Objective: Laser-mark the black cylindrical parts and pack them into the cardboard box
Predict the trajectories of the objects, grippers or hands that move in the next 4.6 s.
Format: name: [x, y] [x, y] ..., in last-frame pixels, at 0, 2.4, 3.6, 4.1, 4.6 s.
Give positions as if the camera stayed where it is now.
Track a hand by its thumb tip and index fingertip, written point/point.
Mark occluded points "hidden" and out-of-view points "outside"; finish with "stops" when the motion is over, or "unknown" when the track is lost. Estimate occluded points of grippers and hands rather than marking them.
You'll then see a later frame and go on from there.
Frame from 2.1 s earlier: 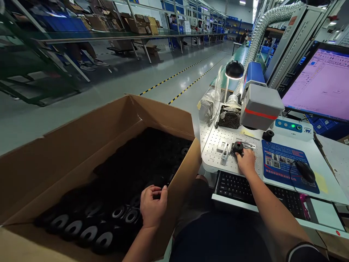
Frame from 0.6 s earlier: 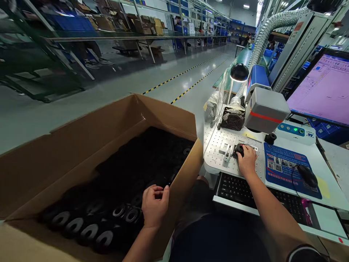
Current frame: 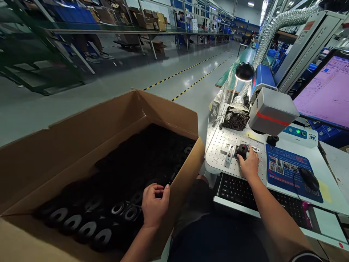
black cylindrical part: [242, 151] [243, 150] [242, 150] [248, 171] [249, 201]
black cylindrical part: [159, 189] [164, 186] [162, 186] [164, 184] [167, 183]
right hand: [240, 154]/[249, 146] [250, 209]/[250, 193] [238, 151]/[245, 147] [244, 174]/[251, 167] [244, 206]/[250, 196]

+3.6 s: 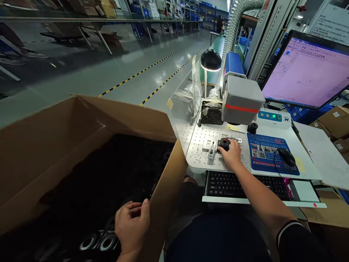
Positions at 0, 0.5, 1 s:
black cylindrical part: [224, 145] [231, 166] [235, 194]
black cylindrical part: [137, 205] [139, 202] [143, 200]
right hand: [219, 147]/[227, 140] [227, 169]/[233, 160] [230, 200]/[236, 188]

